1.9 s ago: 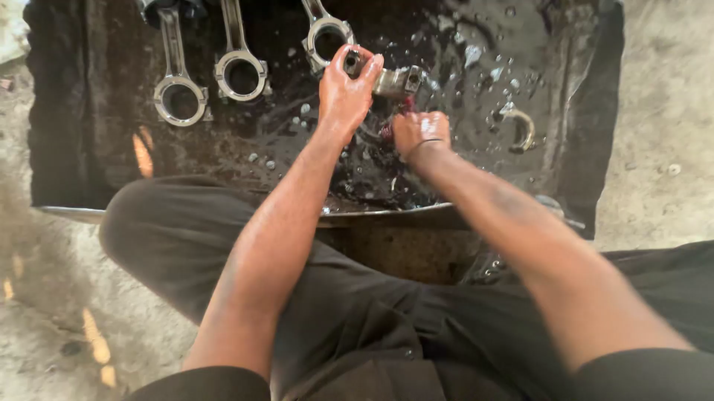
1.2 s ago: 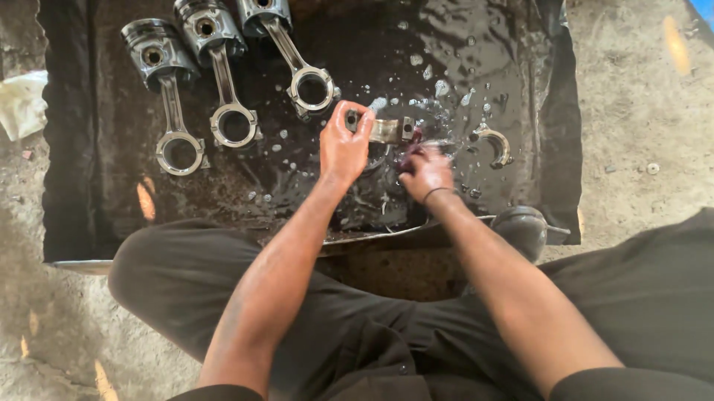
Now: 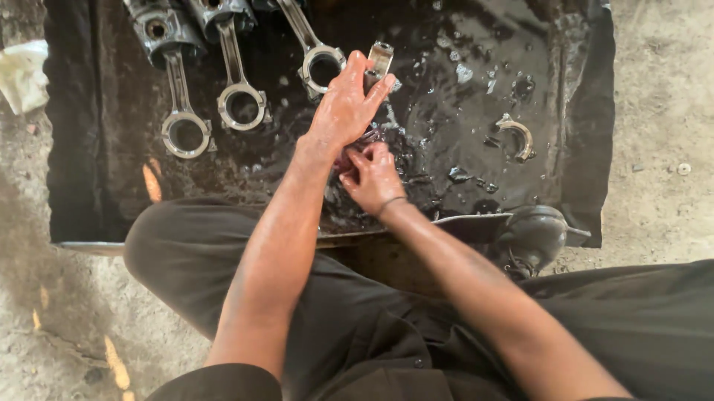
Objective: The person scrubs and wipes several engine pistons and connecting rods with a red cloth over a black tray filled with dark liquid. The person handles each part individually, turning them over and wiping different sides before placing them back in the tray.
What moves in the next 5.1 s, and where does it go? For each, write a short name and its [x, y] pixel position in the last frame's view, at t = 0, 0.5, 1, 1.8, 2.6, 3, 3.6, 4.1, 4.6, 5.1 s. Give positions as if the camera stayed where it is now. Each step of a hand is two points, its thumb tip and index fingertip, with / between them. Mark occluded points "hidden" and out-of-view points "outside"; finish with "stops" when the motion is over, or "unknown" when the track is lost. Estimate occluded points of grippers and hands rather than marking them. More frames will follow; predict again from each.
piston with open-ended connecting rod: [377, 84] [371, 76] [373, 75] [371, 105] [370, 105] [365, 114] [378, 126] [378, 123] stops
red cloth: [357, 150] [356, 161] [353, 163] [407, 150] [433, 111] [406, 125] [390, 95] [421, 116] [421, 114] [394, 89]
left hand: [390, 80]/[368, 70] [390, 77]/[367, 62] [391, 79]/[367, 67] [390, 86]/[364, 77] [385, 106]/[360, 85] [381, 120]/[349, 70] [357, 77]/[357, 68] [381, 125]/[382, 85] [370, 65]/[395, 82] [366, 77]/[378, 106]
right hand: [344, 178]/[350, 153] [357, 168]/[362, 168] [358, 173]/[365, 185] [412, 144]/[413, 145] [414, 142]/[419, 122] [401, 129]/[404, 114] [368, 102]/[382, 69] [422, 103]/[439, 91] [436, 104]/[434, 88] [384, 45]/[399, 61]

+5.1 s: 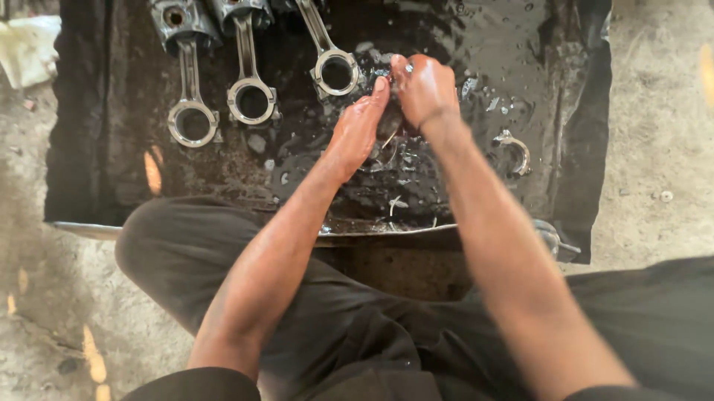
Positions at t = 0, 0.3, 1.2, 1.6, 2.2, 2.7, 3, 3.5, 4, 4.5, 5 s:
piston with open-ended connecting rod: [385, 125] [386, 126] [357, 126] [380, 126] [375, 119] [357, 134] [374, 124] [395, 128] [386, 124] [384, 133] [326, 151]
red cloth: [402, 100] [417, 136] [329, 142] [428, 134] [407, 121] [363, 108] [409, 131] [428, 153] [451, 147] stops
left hand: [380, 86]/[387, 114] [368, 83]/[393, 100] [318, 78]/[388, 87] [387, 92]/[396, 90] [357, 76]/[396, 97] [350, 76]/[395, 95] [381, 91]/[397, 97] [370, 161]/[369, 115] [355, 162]/[359, 129] [348, 169]/[340, 133] [390, 114]/[363, 67]
right hand: [397, 58]/[409, 74] [427, 109]/[431, 118] [359, 124]/[367, 109] [439, 122]/[438, 121] [421, 135]/[426, 113] [373, 117]/[399, 99] [425, 123]/[435, 116] [426, 158]/[442, 140] [442, 122]/[462, 95] [466, 111]/[464, 106] [480, 89]/[463, 77]

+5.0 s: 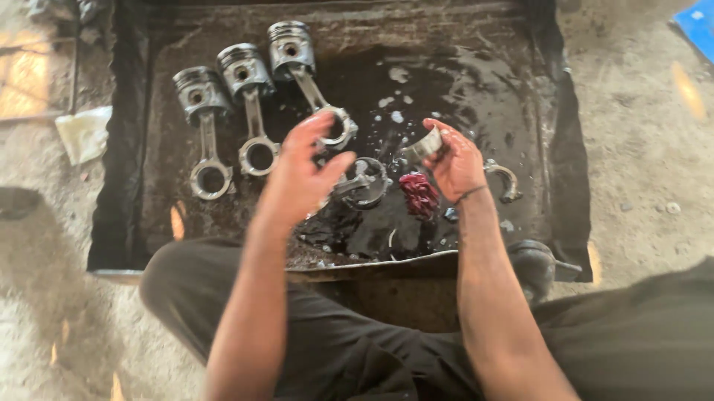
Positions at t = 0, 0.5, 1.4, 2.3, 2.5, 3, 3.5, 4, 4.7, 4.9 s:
red cloth: [418, 194] [420, 189] [397, 134] [400, 143] [398, 137] [405, 128] [364, 149] [412, 127] [408, 172] [407, 181]
curved metal bearing shell: [425, 144] [387, 170] [396, 177] [367, 135] [371, 131] [348, 121] [368, 124] [370, 120] [361, 137] [379, 139]
left hand: [353, 164]/[328, 123] [396, 185]/[398, 186] [396, 193]/[398, 177] [370, 137]/[375, 134] [377, 142]/[383, 136] [331, 123]/[350, 117] [345, 117]/[370, 109] [346, 115]/[367, 117] [327, 114]/[332, 128] [266, 150]/[252, 152]
right hand: [444, 133]/[428, 123] [397, 196]/[404, 187] [395, 128]/[394, 131] [402, 149]/[405, 128] [392, 135]/[406, 119] [414, 122]/[422, 118] [367, 158]/[362, 148] [409, 143]/[416, 139] [368, 132]/[368, 126] [391, 118]/[395, 120]

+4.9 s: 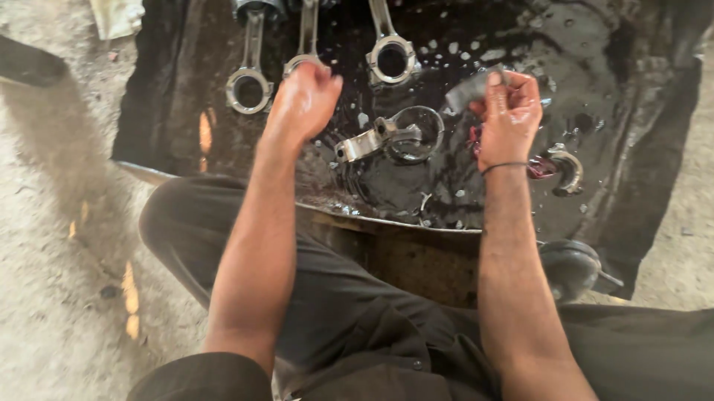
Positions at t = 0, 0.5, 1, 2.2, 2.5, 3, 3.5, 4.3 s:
piston with open-ended connecting rod: [389, 137] [417, 123] [430, 118] [437, 112] [436, 112] [433, 114] [434, 117] [439, 115]
curved metal bearing shell: [471, 90] [481, 108] [500, 107] [476, 96] [478, 97] [470, 100] [457, 105] [455, 102]
left hand: [342, 74]/[324, 73] [398, 137]/[389, 110] [424, 130]/[414, 103] [436, 129]/[428, 95] [436, 128]/[429, 94] [438, 128]/[427, 91] [439, 132]/[428, 89] [440, 130]/[431, 96]
right hand: [495, 68]/[497, 72] [472, 105]/[478, 103] [495, 99]/[510, 89] [477, 89]/[488, 77] [482, 90]/[492, 83] [473, 91]/[485, 70] [470, 86]/[485, 80] [474, 76]/[479, 79]

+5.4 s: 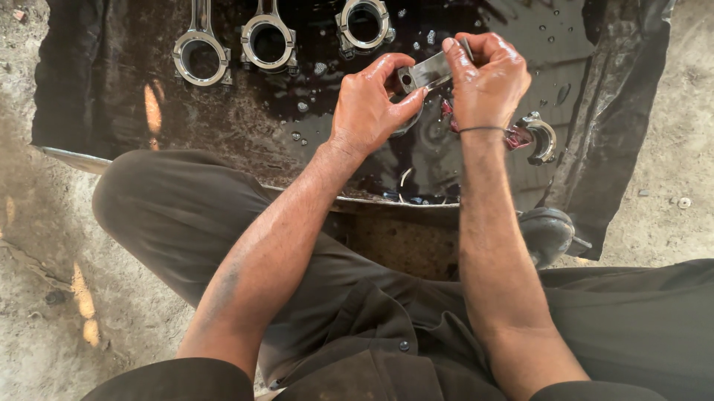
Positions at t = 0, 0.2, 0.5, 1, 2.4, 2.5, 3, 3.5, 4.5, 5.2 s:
piston with open-ended connecting rod: [422, 81] [420, 81] [419, 83] [422, 82] [414, 85] [414, 86] [415, 87] [440, 82] [461, 84] [453, 96]
curved metal bearing shell: [434, 69] [431, 68] [429, 71] [431, 71] [428, 73] [425, 75] [422, 75] [452, 74] [591, 100] [521, 144]
left hand: [424, 94]/[410, 63] [422, 92]/[409, 64] [421, 93]/[406, 67] [415, 92]/[399, 69] [407, 69]/[393, 63] [404, 69]/[398, 74] [402, 68]/[399, 78] [406, 53]/[399, 67] [377, 30]/[420, 46] [445, 138]/[396, 37]
right hand: [449, 40]/[462, 39] [446, 43]/[460, 43] [438, 48]/[454, 32] [454, 30]/[442, 35] [458, 48]/[441, 47] [455, 49]/[440, 47] [440, 52]/[433, 50] [402, 95]/[426, 68] [544, 71]/[533, 83] [499, 108]/[493, 114]

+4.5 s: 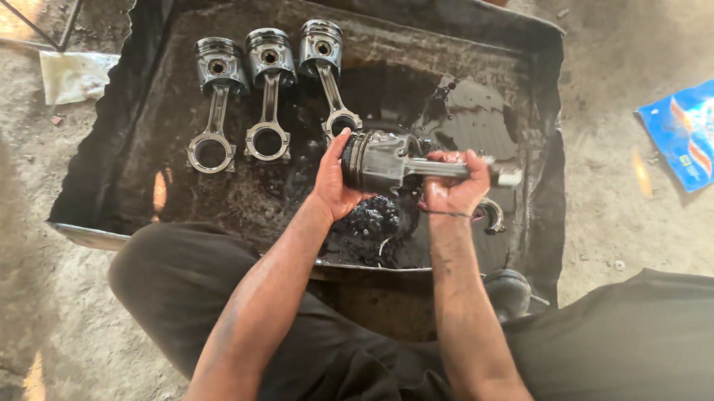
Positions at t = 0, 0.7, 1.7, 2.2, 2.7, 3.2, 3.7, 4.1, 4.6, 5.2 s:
piston with open-ended connecting rod: [411, 166] [409, 175] [388, 186] [397, 195] [383, 181] [360, 172] [347, 172] [345, 164] [381, 134] [374, 132]
curved metal bearing shell: [504, 175] [466, 211] hidden hidden hidden hidden [395, 194] [402, 174] [426, 120] [397, 110]
left hand: [345, 130]/[378, 140] [402, 206]/[358, 134] [410, 214]/[382, 146] [411, 220]/[393, 154] [414, 197]/[374, 147] [388, 187]/[347, 138] [354, 171]/[304, 135] [344, 159]/[300, 140] [313, 137]/[332, 123] [309, 139]/[348, 127]
right hand: [470, 156]/[465, 164] [448, 184]/[445, 189] [394, 181]/[377, 172] [385, 194]/[373, 167] [399, 202]/[386, 218] [382, 217]/[376, 193] [368, 197]/[340, 213] [366, 173]/[361, 179] [392, 135]/[392, 125] [381, 141]/[392, 121]

